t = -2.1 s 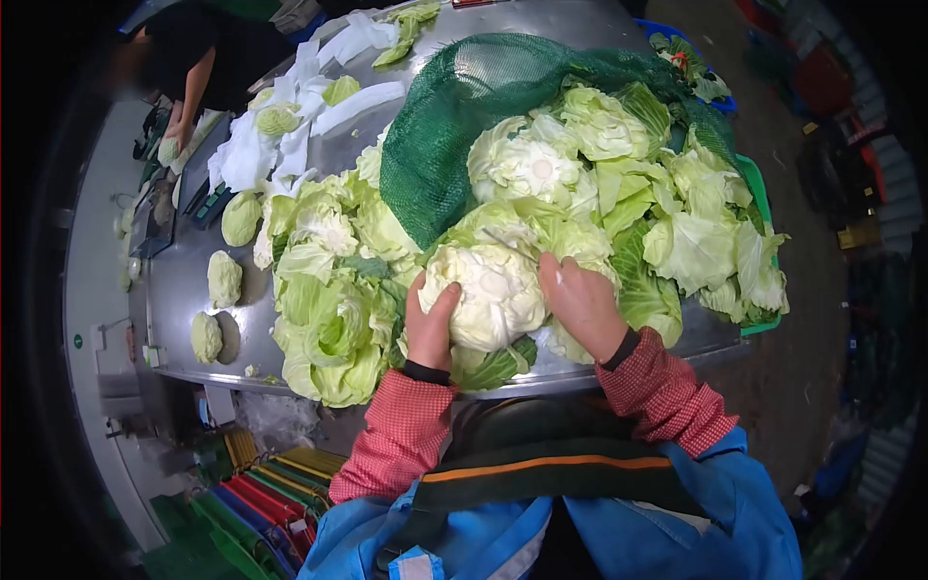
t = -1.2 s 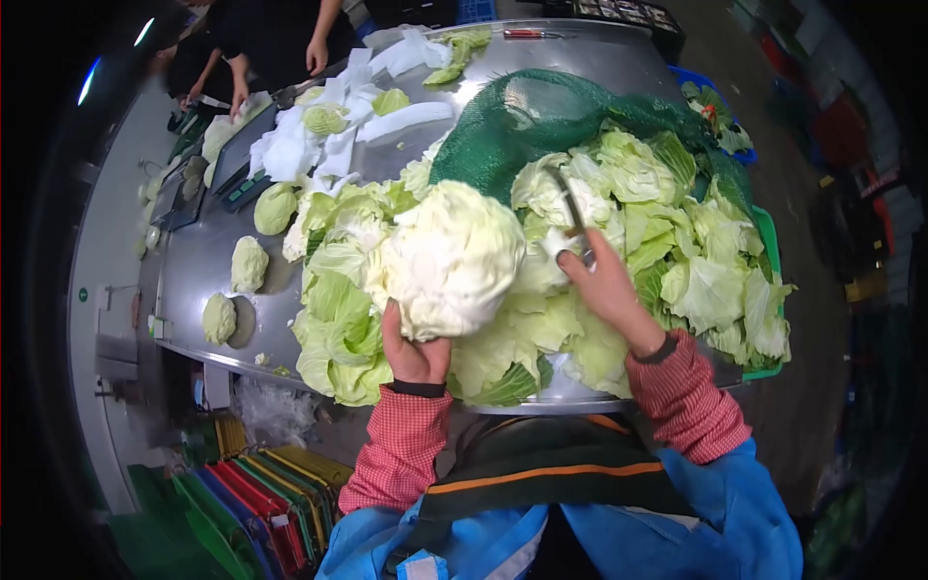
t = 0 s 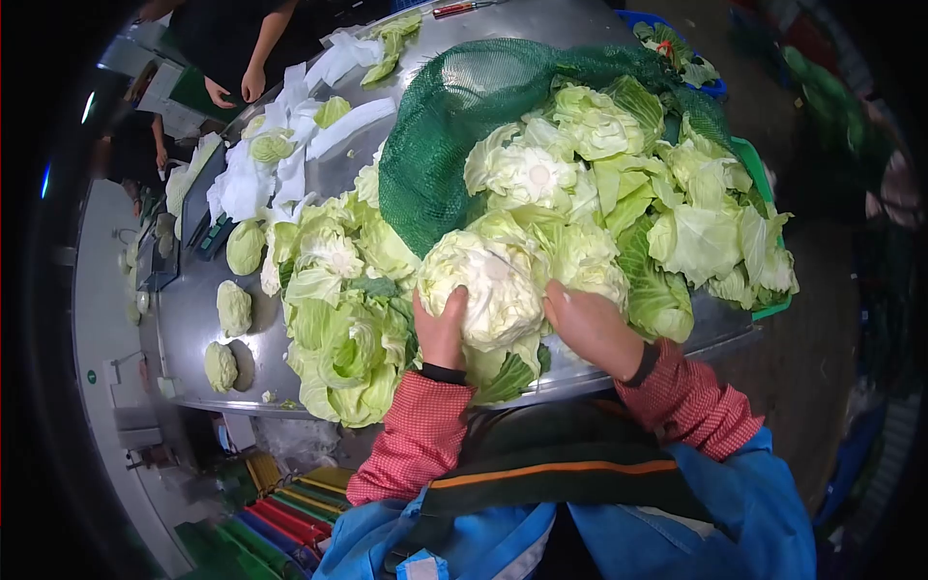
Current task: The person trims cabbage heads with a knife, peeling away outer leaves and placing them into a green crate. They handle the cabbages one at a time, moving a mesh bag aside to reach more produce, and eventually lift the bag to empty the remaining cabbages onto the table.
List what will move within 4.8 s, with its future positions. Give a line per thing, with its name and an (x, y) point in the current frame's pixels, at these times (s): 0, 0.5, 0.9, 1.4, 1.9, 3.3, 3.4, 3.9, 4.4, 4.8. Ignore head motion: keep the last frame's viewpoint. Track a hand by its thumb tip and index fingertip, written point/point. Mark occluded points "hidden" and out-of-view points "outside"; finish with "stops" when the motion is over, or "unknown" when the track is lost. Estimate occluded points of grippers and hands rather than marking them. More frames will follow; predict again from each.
pale trimmed cabbage head: (483, 287) (487, 288) (490, 300) (450, 286) (469, 287) (490, 304) (489, 307) (493, 310) (499, 307) (495, 302)
curved metal knife: hidden hidden hidden (504, 223) (552, 192) (528, 256) (510, 254) (513, 253) (505, 246) (519, 232)
left hand: (462, 290)/(436, 273) (467, 300)/(432, 282) (473, 315)/(432, 289) (420, 314)/(409, 283) (408, 308)/(438, 270) (465, 311)/(432, 305) (465, 311)/(431, 304) (486, 313)/(432, 295) (491, 314)/(435, 293) (460, 311)/(439, 288)
right hand: (552, 307)/(564, 305) (553, 273)/(565, 267) (533, 245)/(539, 231) (498, 269)/(519, 231) (534, 262)/(552, 225) (547, 295)/(560, 277) (534, 285)/(545, 264) (541, 287)/(538, 250) (535, 271)/(535, 240) (539, 248)/(545, 230)

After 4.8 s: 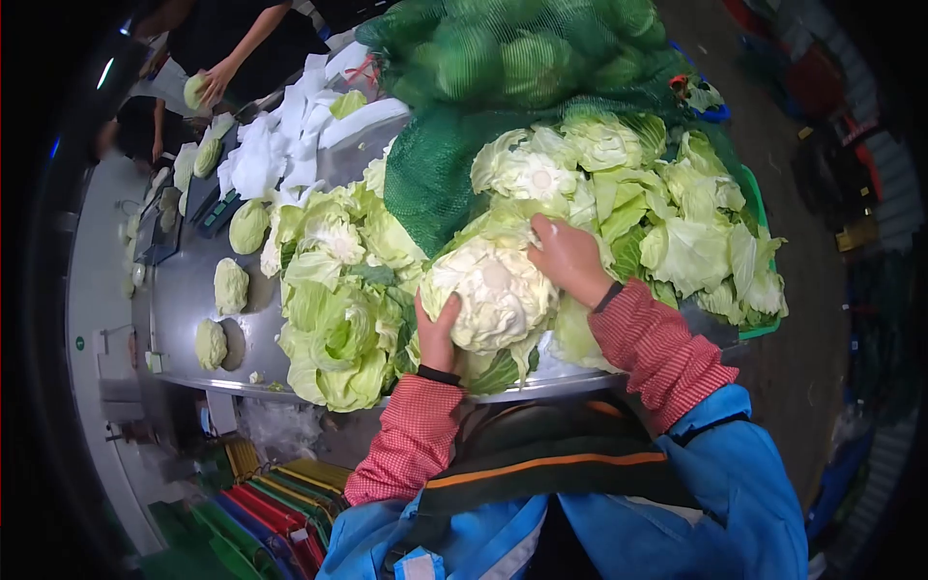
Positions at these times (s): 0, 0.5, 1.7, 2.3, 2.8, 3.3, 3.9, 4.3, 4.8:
pale trimmed cabbage head: (490, 293) (483, 265) (461, 251) (437, 263) (269, 257) (263, 278) stops
curved metal knife: (518, 227) (544, 201) (502, 223) (494, 306) (490, 235) (633, 228) (764, 158) hidden hidden
slack green mesh bag: (438, 162) (438, 162) (438, 162) (438, 162) (438, 162) (439, 162) (631, 12) (814, 118) (771, 152)
left hand: (456, 298)/(437, 277) (398, 281)/(430, 254) (390, 272)/(439, 244) (346, 270)/(384, 243) (250, 267)/(270, 262) (395, 129)/(384, 124) outside unknown
right hand: (536, 247)/(543, 230) (521, 238)/(524, 237) (486, 278)/(495, 230) (466, 224)/(436, 250) (475, 279)/(482, 279) (612, 270)/(612, 269) (732, 184)/(734, 182) (827, 49)/(815, 33) unknown

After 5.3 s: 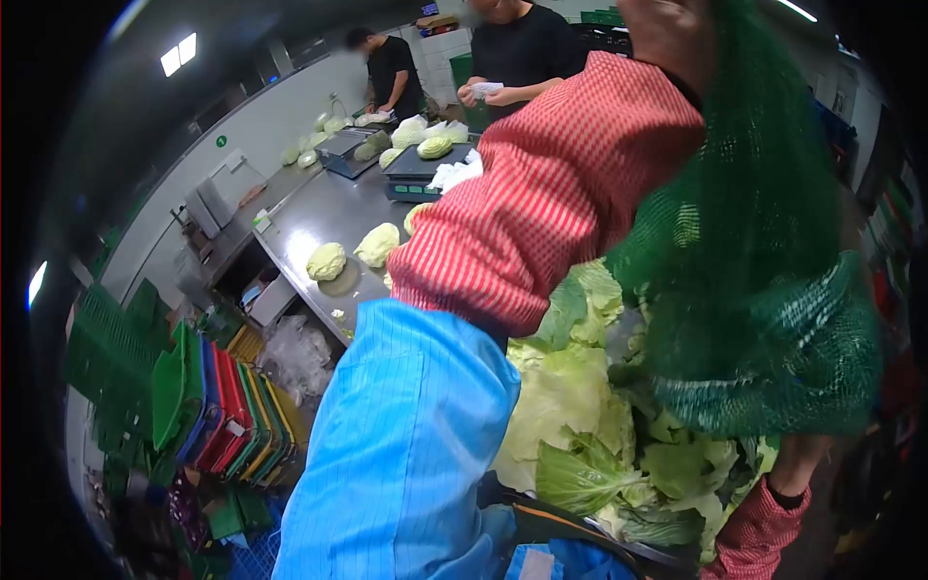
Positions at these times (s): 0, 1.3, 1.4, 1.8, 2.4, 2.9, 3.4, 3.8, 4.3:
curved metal knife: hidden (434, 404) (441, 396) (488, 424) hidden hidden hidden hidden hidden
slack green mesh bag: (754, 275) (288, 283) (288, 283) hidden hidden hidden hidden hidden hidden
heap of green cabbage leaves: (566, 319) (566, 319) (398, 282) (514, 343) (575, 328) (714, 418) (776, 468) (771, 487) (768, 486)
pile of pale cabbage leaves: (616, 442) (616, 442) (574, 387) (602, 399) (624, 428) (706, 474) (760, 513) (743, 530) (733, 532)
left hand: outside/(676, 9) (384, 302)/(370, 288) (423, 299)/(402, 289) (502, 313)/(497, 292) (545, 301)/(540, 275) (605, 373)/(602, 348) (770, 413)/(760, 393) (750, 495)/(765, 457) (728, 509)/(731, 488)
right hand: (829, 398)/(821, 366) (441, 427)/(448, 400) (452, 421)/(459, 397) (486, 438)/(496, 421) (499, 439)/(499, 437) (605, 507)/(605, 505) (712, 539)/(712, 540) (720, 536)/(719, 534) (695, 530)/(696, 525)

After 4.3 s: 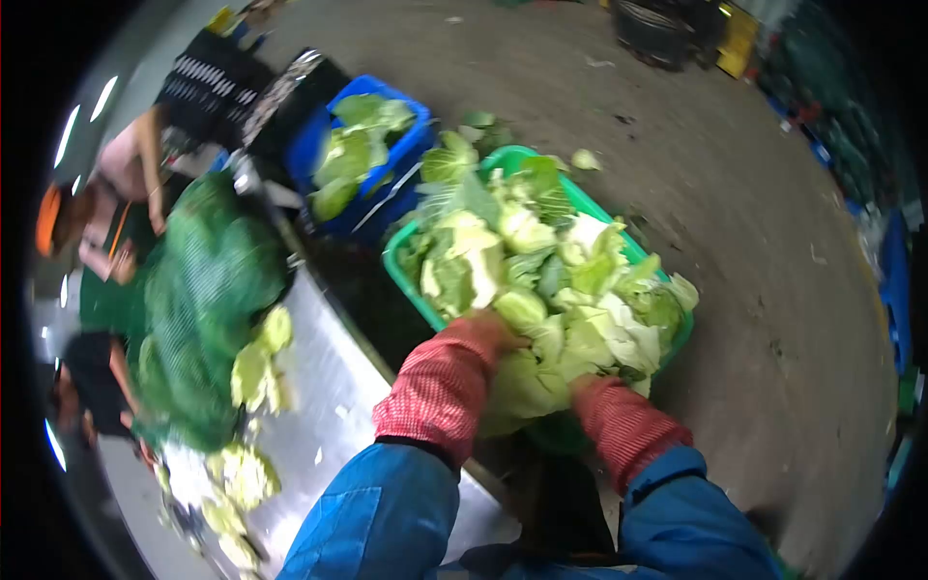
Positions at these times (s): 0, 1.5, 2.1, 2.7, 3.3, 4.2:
curved metal knife: hidden (275, 489) (297, 510) outside outside hidden
heap of green cabbage leaves: (508, 290) hidden hidden (530, 281) stops
pile of pale cabbage leaves: (594, 319) hidden hidden hidden hidden (561, 407)
pale cabbage leaf scraps: (244, 474) (244, 474) (265, 501) (303, 514) (303, 514) (439, 371)
loose green cabbage leaf: hidden (293, 562) (293, 562) (314, 573) (323, 554) (437, 433)
left hand: (532, 345)/(512, 313) (239, 507)/(233, 486) (252, 521)/(237, 518) (250, 515)/(238, 511) (251, 490)/(241, 487) (368, 366)/(361, 324)
right hand: (560, 373)/(557, 364) (289, 509)/(291, 510) (306, 525)/(308, 522) outside/(324, 579) outside/(314, 574) (474, 490)/(446, 457)

